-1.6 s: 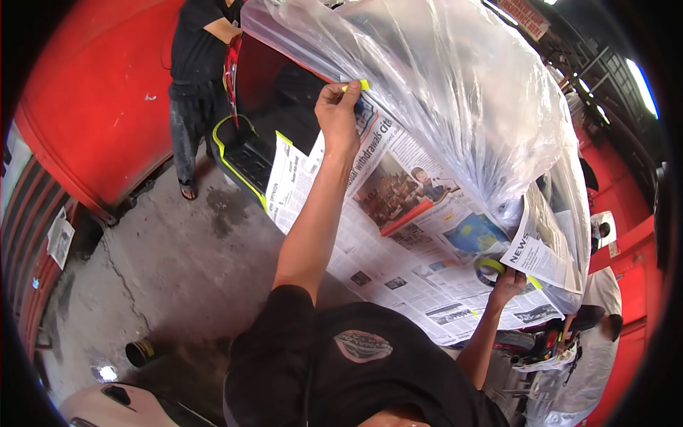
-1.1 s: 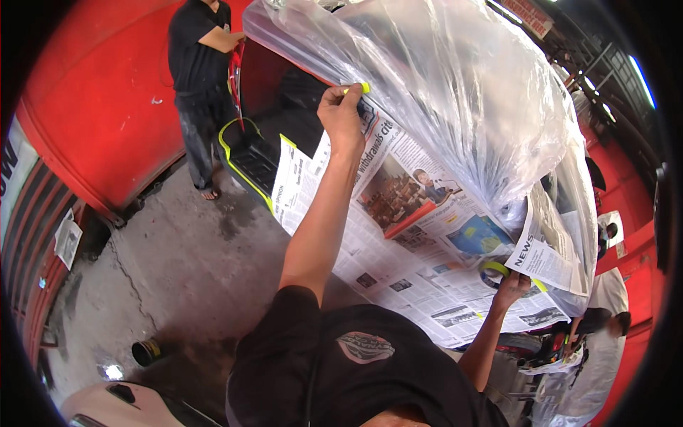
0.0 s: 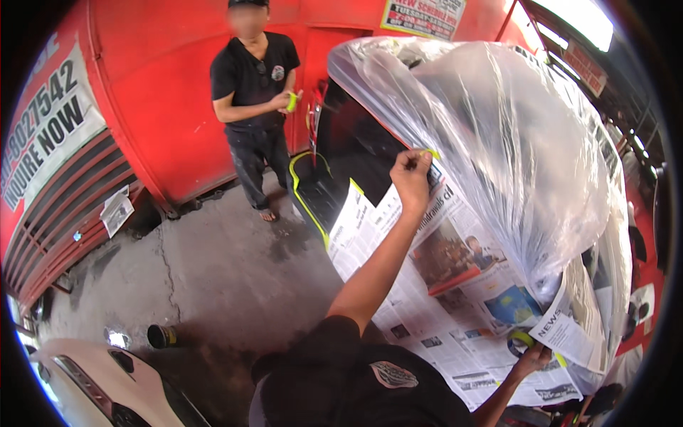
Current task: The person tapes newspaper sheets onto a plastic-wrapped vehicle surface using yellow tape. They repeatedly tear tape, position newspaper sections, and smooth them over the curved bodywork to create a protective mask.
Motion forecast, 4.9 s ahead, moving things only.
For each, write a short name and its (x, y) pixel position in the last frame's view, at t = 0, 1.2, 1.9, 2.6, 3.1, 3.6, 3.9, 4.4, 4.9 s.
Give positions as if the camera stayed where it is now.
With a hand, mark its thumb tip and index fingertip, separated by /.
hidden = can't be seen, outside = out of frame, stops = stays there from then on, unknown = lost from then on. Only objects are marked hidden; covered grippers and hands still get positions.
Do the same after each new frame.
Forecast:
yellow masking tape roll: (521, 344) (520, 339) (503, 347) (512, 342) (515, 346) (496, 359) (489, 355) (419, 369) (403, 320)
Manila Standard newspaper sheet: (475, 272) (474, 263) (454, 259) (454, 259) (454, 259) (454, 259) (454, 259) (454, 259) (391, 257)
piece of yellow tape: hidden hidden hidden hidden hidden hidden hidden (455, 325) (443, 311)
left hand: (426, 153)/(423, 153) (439, 215)/(436, 202) (499, 340)/(513, 336) (495, 349)/(503, 346) (499, 355)/(508, 353) (492, 354)/(502, 349) (484, 356)/(492, 350) (439, 311)/(448, 310) (429, 296)/(428, 293)
right hand: (542, 340)/(546, 332) (541, 335)/(544, 327) (504, 362)/(519, 341) (502, 357)/(508, 358) (503, 362)/(510, 363) (496, 375)/(495, 367) (485, 369)/(486, 364) (436, 346)/(428, 349) (415, 310)/(411, 314)

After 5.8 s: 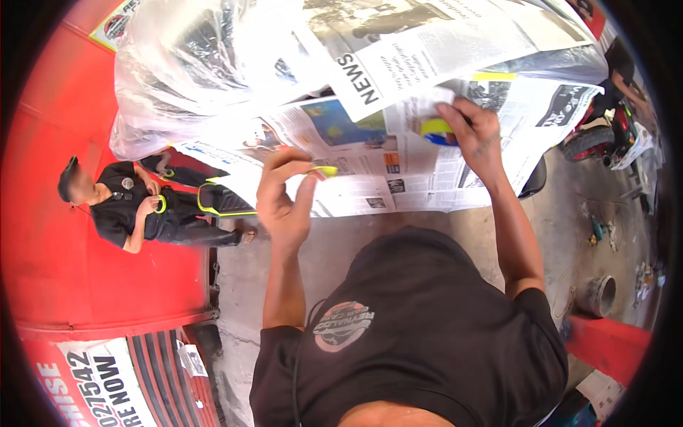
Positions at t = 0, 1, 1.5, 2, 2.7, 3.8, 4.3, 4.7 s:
yellow masking tape roll: (440, 131) (441, 126) (426, 125) (424, 115) (426, 116) (405, 151) (373, 178) (334, 188)
Manila Standard newspaper sheet: (309, 137) (326, 142) (310, 142) (302, 132) stops
piece of yellow tape: (327, 170) (438, 92) (437, 90) (437, 80) stops
left hand: (314, 176)/(308, 168) (419, 90)/(411, 81) (414, 93)/(405, 82) (414, 87)/(401, 71) (419, 67)/(410, 53) (423, 170)/(424, 159) (372, 192)/(366, 179) (338, 201)/(324, 193)
right hand: (441, 110)/(438, 111) (443, 100)/(436, 92) (429, 97)/(423, 96) (432, 84)/(421, 87) (428, 95)/(429, 99) (436, 151)/(436, 144) (400, 165)/(396, 158) (352, 187)/(346, 183)

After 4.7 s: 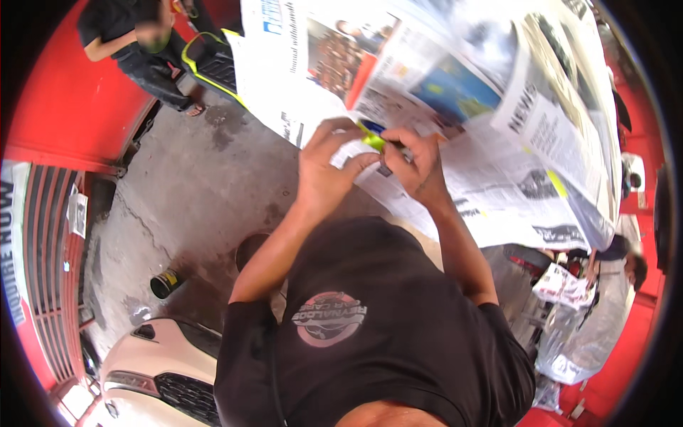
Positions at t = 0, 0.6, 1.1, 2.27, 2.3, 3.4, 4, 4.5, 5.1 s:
yellow masking tape roll: (372, 136) (328, 108) (317, 79) (303, 79) (298, 81) (366, 180) (387, 205) (409, 200) (404, 223)
piece of yellow tape: hidden (265, 33) (258, 41) (241, 41) (241, 41) hidden hidden hidden hidden
piece of yellow tape: hidden hidden hidden hidden hidden hidden hidden (400, 211) (406, 199)
left hand: (369, 150)/(364, 134) (275, 38)/(283, 36) (269, 44)/(274, 44) (295, 81)/(295, 66) (299, 95)/(300, 77) (377, 199)/(383, 189) (389, 209)/(384, 195) (388, 210)/(388, 208) (393, 165)/(393, 158)
right hand: (388, 149)/(383, 141) (335, 80)/(328, 74) (308, 56)/(305, 41) (315, 77)/(301, 69) (314, 79)/(300, 69) (390, 182)/(395, 179) (403, 204)/(393, 203) (417, 198)/(408, 198) (409, 203)/(404, 202)

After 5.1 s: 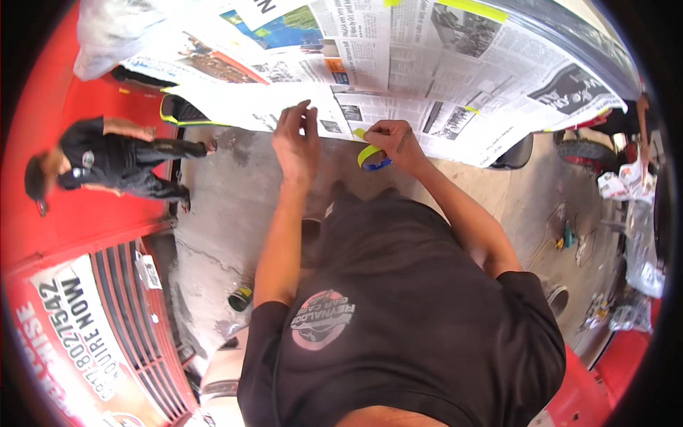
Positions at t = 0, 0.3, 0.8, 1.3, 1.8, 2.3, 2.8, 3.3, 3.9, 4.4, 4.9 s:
yellow masking tape roll: (375, 158) (366, 126) (372, 117) (374, 111) (388, 123) (345, 117) (341, 145) (328, 145) (314, 144) (288, 150) (326, 117)
piece of yellow tape: (360, 133) (372, 97) (383, 93) stops
left hand: (313, 112)/(311, 105) (354, 83)/(356, 76) (376, 93)/(365, 87) (383, 88)/(364, 87) (382, 113)/(387, 102) (354, 134)/(349, 119) (360, 154)/(357, 144) (340, 152)/(329, 140) (319, 162)/(313, 150) (291, 147)/(283, 141) (262, 149)/(261, 147)
right hand: (366, 136)/(366, 137) (379, 101)/(373, 105) (388, 98)/(383, 99) (386, 92)/(381, 94) (393, 118)/(385, 113) (366, 125)/(365, 115) (367, 141)/(365, 134) (356, 131)/(354, 126) (335, 138)/(329, 131) (301, 136)/(301, 142) (323, 106)/(331, 114)

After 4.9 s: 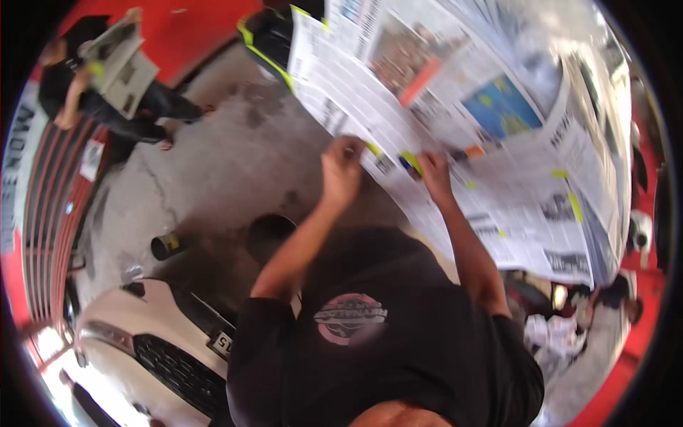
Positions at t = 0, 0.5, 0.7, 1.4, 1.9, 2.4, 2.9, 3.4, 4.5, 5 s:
yellow masking tape roll: (411, 165) (424, 149) (424, 148) (425, 146) (423, 146) (431, 166) (607, 249) (627, 228) (588, 329) (512, 283)
newspaper sheet headed NEWS: (587, 144) (587, 144) (587, 144) (587, 144) (587, 144) (587, 144) (601, 155) (588, 163) (584, 237) (584, 237)
piece of yellow tape: (372, 149) (395, 112) (398, 112) (406, 104) stops
left hand: (359, 149)/(360, 147) (399, 115)/(397, 113) (405, 116)/(401, 114) (411, 109)/(402, 109) (402, 104)/(398, 114) (420, 134)/(423, 129) (586, 179)/(575, 185) outside (487, 237)/(487, 238) (493, 276)/(514, 250)
right hand: (418, 157)/(416, 167) (427, 126)/(422, 110) (429, 125)/(424, 111) (430, 126)/(424, 112) (428, 129)/(421, 115) (440, 175)/(432, 156) (579, 211)/(608, 189) (600, 216)/(605, 186) (573, 299)/(588, 289) (502, 295)/(515, 262)

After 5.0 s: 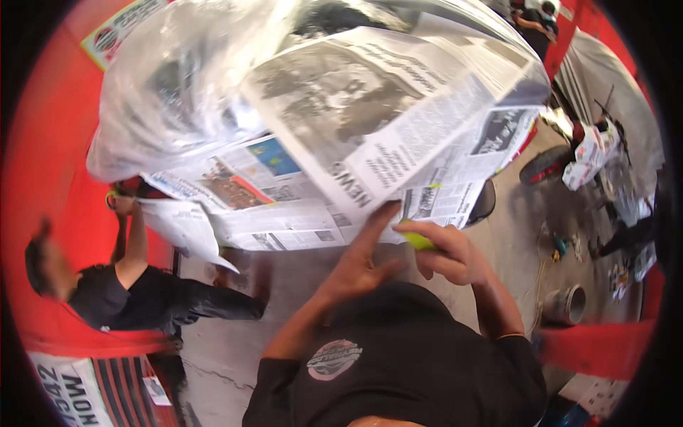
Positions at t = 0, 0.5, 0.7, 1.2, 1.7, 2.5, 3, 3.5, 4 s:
yellow masking tape roll: (420, 239) (497, 134) (494, 56) (428, 36) (407, 226) (365, 216) (358, 221) (369, 219) (497, 109)
newspaper sheet headed NEWS: (374, 112) (388, 92) (345, 53) (344, 70) (372, 90) (372, 90) (372, 90) (372, 90) (375, 84)
left hand: (403, 252)/(398, 214) outside outside outside (360, 243)/(362, 244) (378, 237)/(368, 226) (380, 237)/(376, 227) (380, 242)/(375, 231) (269, 165)/(292, 144)
right hand: (427, 254)/(399, 227) (457, 147)/(428, 112) (443, 76)/(421, 45) (389, 87)/(383, 69) (430, 240)/(399, 226) (392, 215)/(392, 206) (385, 210)/(381, 205) (395, 212)/(388, 203) (516, 140)/(518, 112)

